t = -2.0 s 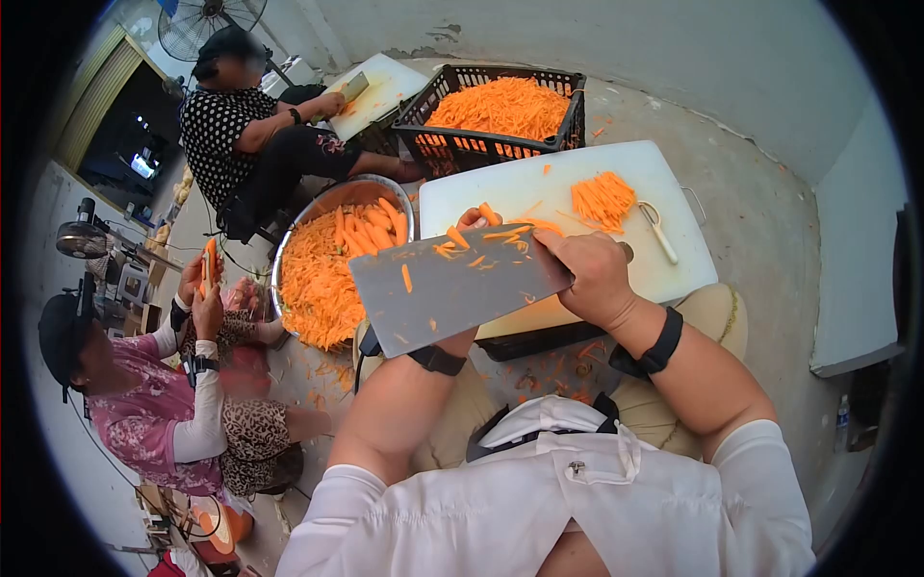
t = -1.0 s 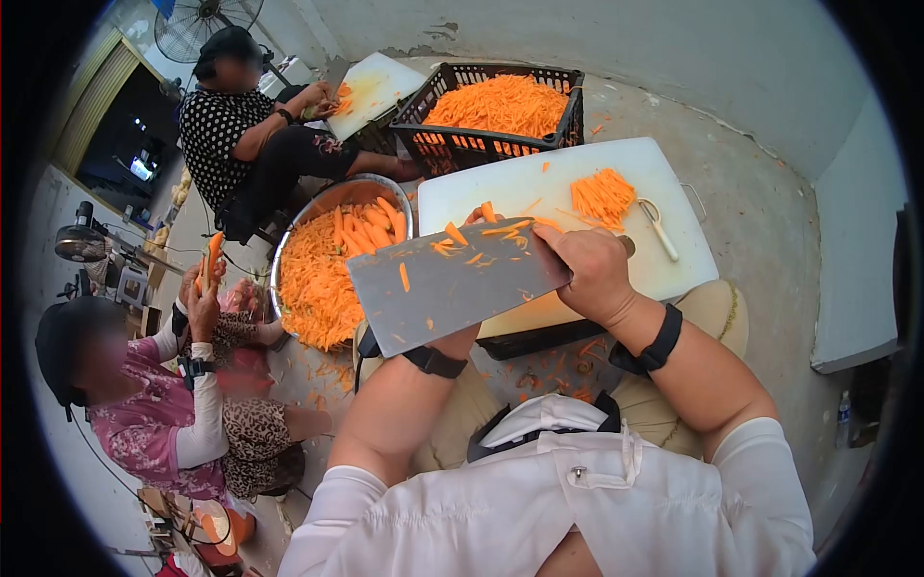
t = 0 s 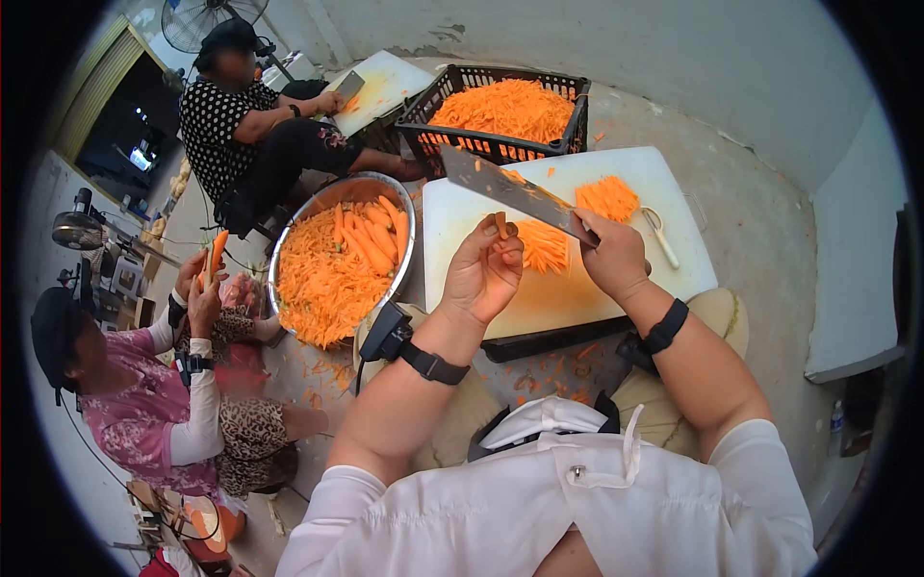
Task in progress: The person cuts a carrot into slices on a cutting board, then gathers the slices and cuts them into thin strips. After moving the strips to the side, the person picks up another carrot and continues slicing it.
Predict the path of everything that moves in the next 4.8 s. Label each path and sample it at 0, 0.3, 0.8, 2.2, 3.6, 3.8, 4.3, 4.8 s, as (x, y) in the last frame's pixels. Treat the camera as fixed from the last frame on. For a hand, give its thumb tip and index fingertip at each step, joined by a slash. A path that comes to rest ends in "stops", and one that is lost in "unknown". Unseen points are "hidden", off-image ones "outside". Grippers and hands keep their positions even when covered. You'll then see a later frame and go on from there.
steel cleaver with wooden handle: (513, 192) (494, 235) (472, 289) hidden (490, 230) (469, 289) stops
left hand: (491, 230)/(493, 217) (473, 228)/(486, 212) (474, 232)/(490, 212) (449, 245)/(477, 225) (485, 226)/(495, 209) (473, 233)/(494, 213) (492, 236)/(500, 217) (489, 245)/(496, 225)
right hand: (580, 234)/(574, 216) (571, 243)/(564, 222) (569, 267)/(551, 232) unknown

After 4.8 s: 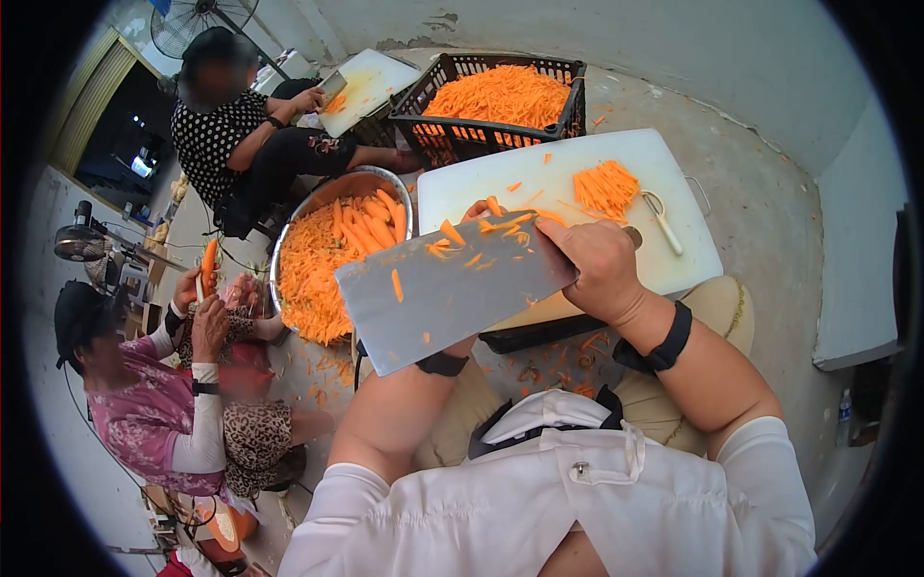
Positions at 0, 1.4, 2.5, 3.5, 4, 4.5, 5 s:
steel cleaver with wooden handle: (455, 287) (461, 280) (454, 283) (473, 246) (536, 186) (541, 208) (542, 195)
small carrot piece: (492, 205) (484, 208) (489, 205) (506, 199) (512, 197) hidden hidden
left hand: (475, 235)/(483, 213) (439, 235)/(474, 215) (438, 254)/(462, 229) (460, 220)/(480, 201) (507, 204)/(509, 197) (458, 154)/(479, 158) (501, 169)/(520, 167)
right hand: (562, 259)/(541, 223) (567, 251)/(550, 221) (561, 255)/(542, 222) (571, 237)/(554, 208) (569, 247)/(570, 253) (573, 252)/(574, 266) (570, 236)/(572, 250)

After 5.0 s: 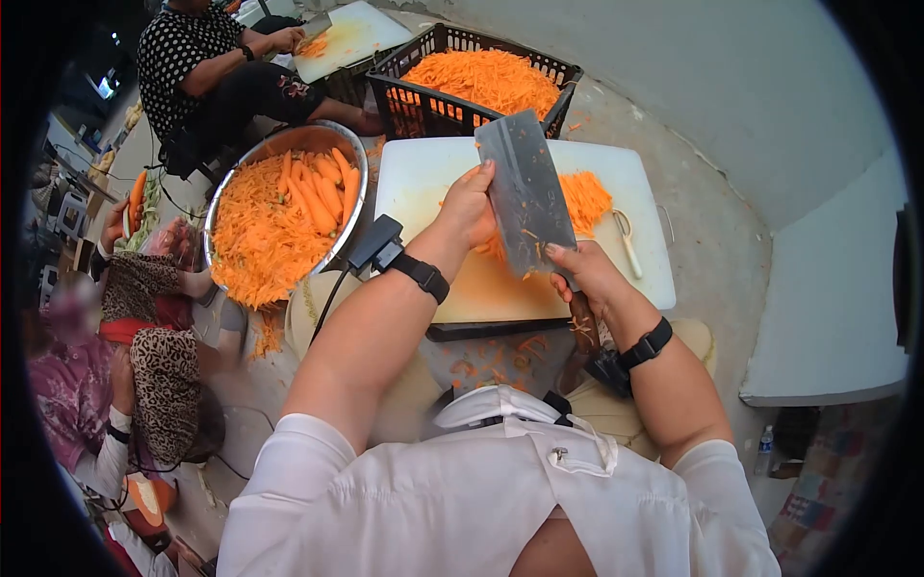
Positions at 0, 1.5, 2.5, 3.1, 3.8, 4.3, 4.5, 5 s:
steel cleaver with wooden handle: (527, 198) (442, 239) (471, 257) (564, 180) (461, 226) stops
left hand: (488, 159)/(508, 161) (343, 239)/(349, 228) (360, 236)/(363, 216) (404, 227)/(404, 208) (396, 232)/(394, 214) (424, 272)/(419, 255) (429, 276)/(425, 261) (458, 274)/(456, 255)
right hand: (548, 246)/(545, 260) (466, 285)/(468, 290) (524, 288)/(529, 291) (584, 228)/(583, 227) (512, 272)/(515, 264) (546, 276)/(555, 246) (565, 279)/(576, 250) (610, 261)/(624, 237)

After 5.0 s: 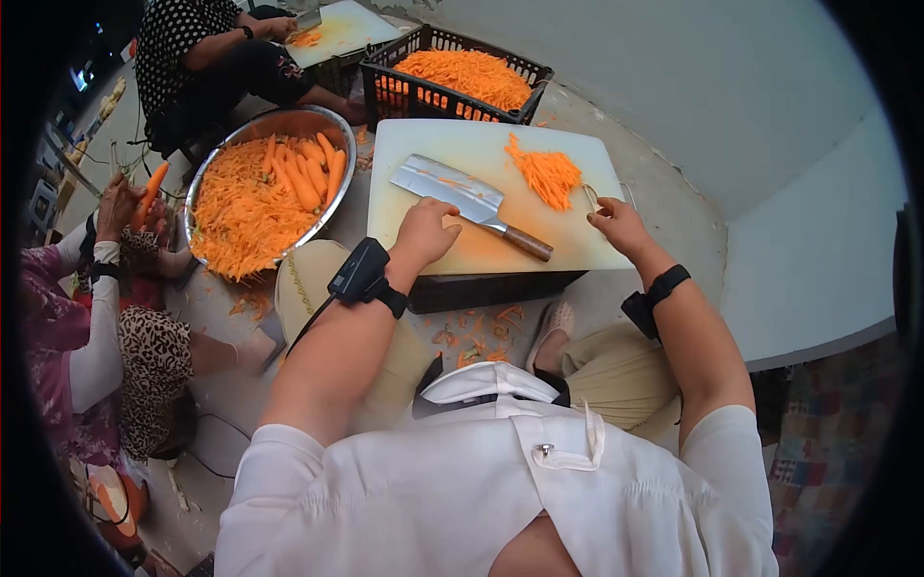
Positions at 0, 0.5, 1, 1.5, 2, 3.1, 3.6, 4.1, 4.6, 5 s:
bunch of carrot strips: (549, 175) (549, 175) (545, 175) (546, 176) (540, 177) (539, 174) (562, 163) (546, 115) hidden hidden
left hand: (457, 229)/(454, 213) (441, 202)/(431, 178) (447, 207)/(437, 178) stops
right hand: (589, 218)/(598, 201) (559, 181)/(579, 165) (549, 173)/(572, 156) (549, 171)/(570, 152) (537, 184)/(552, 161) (542, 183)/(554, 167) (560, 171)/(558, 166) (539, 123)/(536, 117) (529, 103)/(539, 91) (547, 203)/(572, 171)

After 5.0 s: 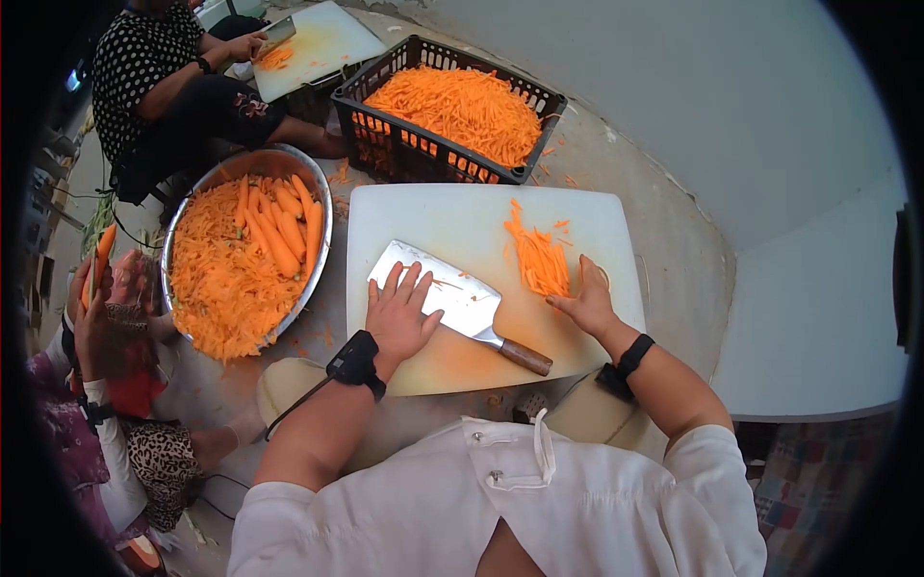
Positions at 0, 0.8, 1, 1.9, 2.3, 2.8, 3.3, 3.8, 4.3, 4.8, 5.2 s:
bunch of carrot strips: (540, 260) (520, 227) (521, 222) (568, 289) (525, 101) hidden hidden hidden hidden hidden hidden
small bunch of carrot scraps: hidden hidden hidden (522, 239) (522, 239) (522, 239) (522, 239) (519, 226) (515, 238) (511, 251) (502, 242)
right hand: (551, 301)/(583, 257) (511, 251)/(533, 215) (521, 245)/(531, 224) (565, 292)/(554, 283) (514, 92)/(521, 91) (540, 229)/(544, 208) (538, 326)/(559, 280) (523, 249)/(557, 212) (487, 243)/(485, 218) (516, 274)/(542, 230) (494, 257)/(517, 232)

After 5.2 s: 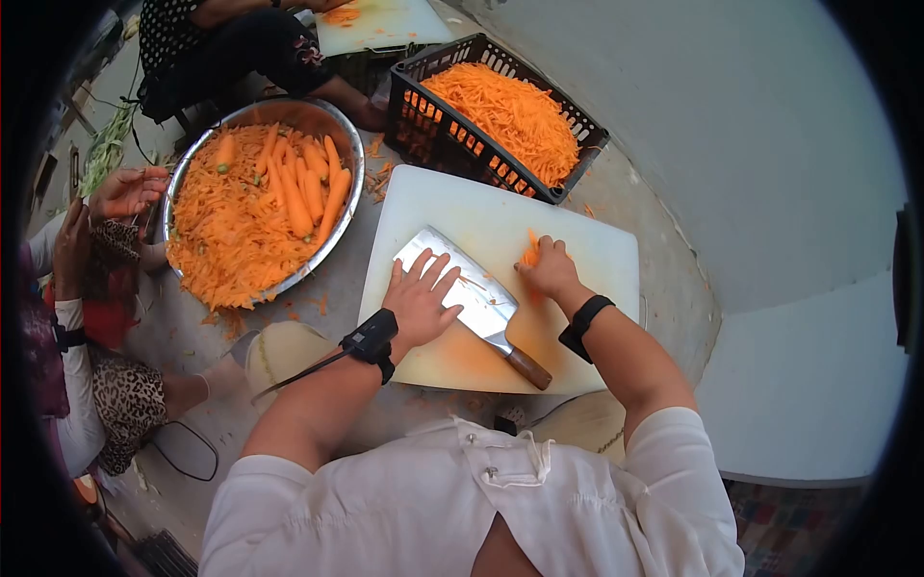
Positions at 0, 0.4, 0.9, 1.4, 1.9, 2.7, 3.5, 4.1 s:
small bunch of carrot scraps: (531, 254) (523, 263) (551, 304) (579, 143) hidden hidden hidden hidden
right hand: (519, 266)/(543, 248) (533, 274)/(534, 263) (549, 295)/(551, 295) (586, 137)/(588, 132) (567, 285)/(570, 270) (526, 273)/(533, 258) (520, 285)/(522, 283) (559, 366)/(557, 350)

